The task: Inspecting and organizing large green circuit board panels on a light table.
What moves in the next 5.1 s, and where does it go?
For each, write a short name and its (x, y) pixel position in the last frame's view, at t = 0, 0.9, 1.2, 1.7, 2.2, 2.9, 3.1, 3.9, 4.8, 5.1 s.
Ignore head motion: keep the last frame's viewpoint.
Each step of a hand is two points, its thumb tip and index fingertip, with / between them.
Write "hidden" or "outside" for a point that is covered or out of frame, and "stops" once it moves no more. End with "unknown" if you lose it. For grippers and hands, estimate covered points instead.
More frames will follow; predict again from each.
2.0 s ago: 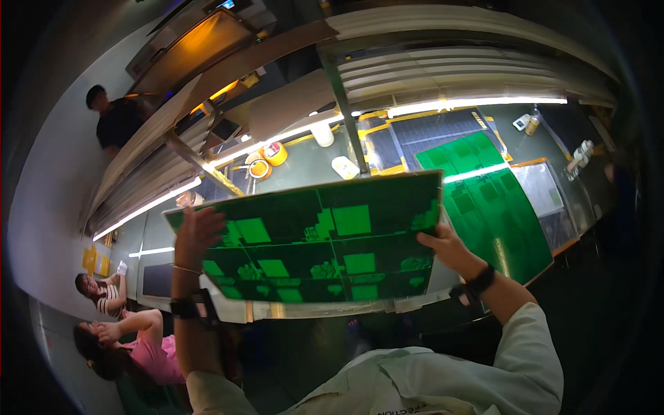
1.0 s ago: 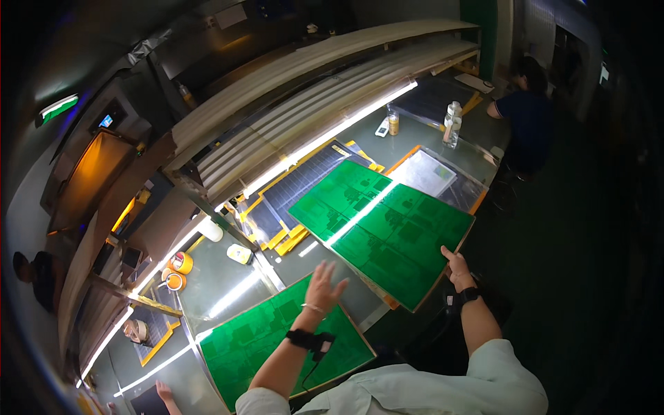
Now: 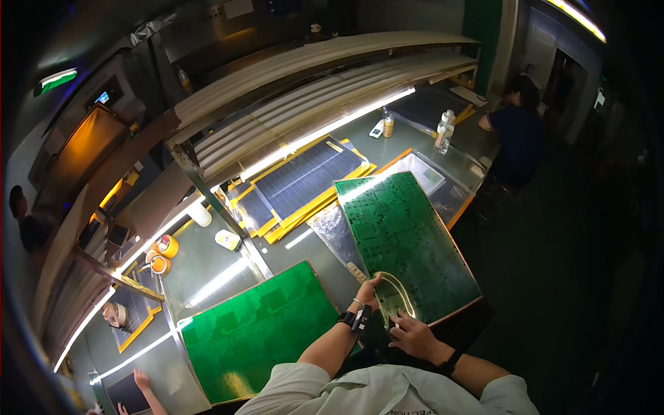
large green circuit board panel: (407, 247) (398, 236) stops
transparent film with black circuit pattern: (407, 247) (417, 209) (405, 262) (380, 297) (274, 339) (276, 337) (267, 340) (266, 341) (262, 338) (261, 336)
left hand: (380, 273)/(390, 278) (381, 261)/(386, 267) (370, 273)/(371, 264) (300, 281)/(305, 280) (190, 379)/(198, 375) (184, 356)/(186, 356) (183, 360)/(186, 360) (193, 330)/(187, 323) (192, 332)/(181, 324) (192, 332)/(180, 325)
right hand: (394, 344)/(395, 332) (481, 255)/(482, 257) (504, 272)/(499, 268) (489, 304)/(498, 281) (376, 344)/(375, 345) (371, 346)/(374, 345) (367, 341)/(370, 341) (386, 341)/(388, 340) (334, 293)/(322, 280) (320, 271)/(313, 258)

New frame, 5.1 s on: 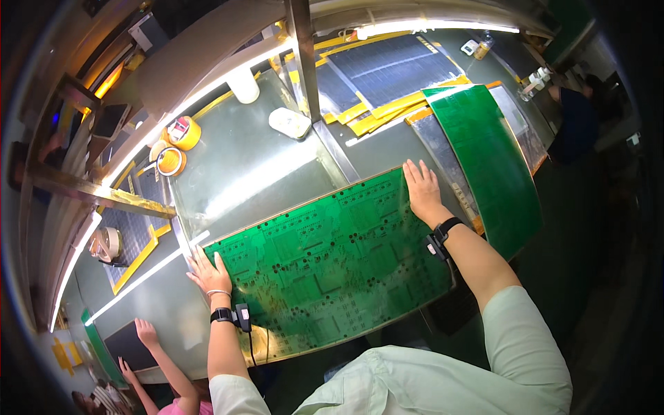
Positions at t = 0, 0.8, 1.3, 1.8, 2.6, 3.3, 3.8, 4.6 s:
transparent film with black circuit pattern: (327, 265) (328, 258) (329, 262) (321, 271) (314, 275) (327, 266) (352, 263) (361, 252)
left hand: (216, 256)/(198, 247) (215, 254)/(192, 249) (248, 355)/(232, 365) (253, 353)/(263, 351) (261, 355)/(267, 355) (255, 358)/(273, 353) (355, 339)/(355, 340) (426, 307)/(431, 286)
right hand: (413, 184)/(408, 165) (465, 302)/(460, 286) (454, 275)/(453, 280) (461, 262)/(460, 267) (466, 262)/(466, 269) (459, 272)/(457, 279) (458, 275)/(454, 279) (456, 281)/(453, 287)

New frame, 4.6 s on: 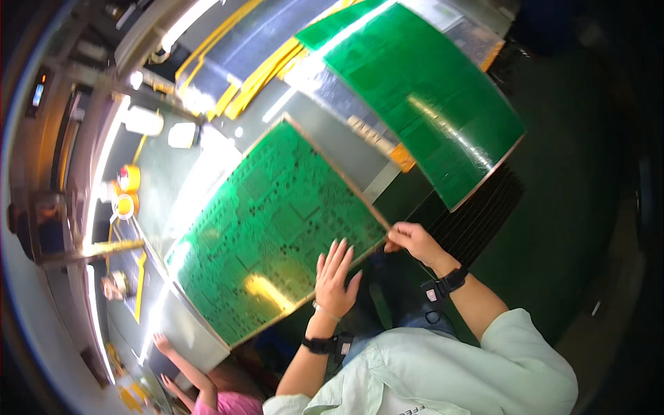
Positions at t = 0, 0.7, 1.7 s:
large green circuit board panel: (272, 230) (272, 230) (270, 260)
large green circuit board panel: (420, 95) (414, 86) (401, 94)
transparent film with black circuit pattern: (272, 230) (252, 240) (260, 277)
left hand: (358, 274)/(352, 249) (289, 290)/(276, 269) (252, 341)/(265, 323)
right hand: (398, 231)/(397, 239) (463, 178)/(455, 187) (367, 274)/(350, 263)

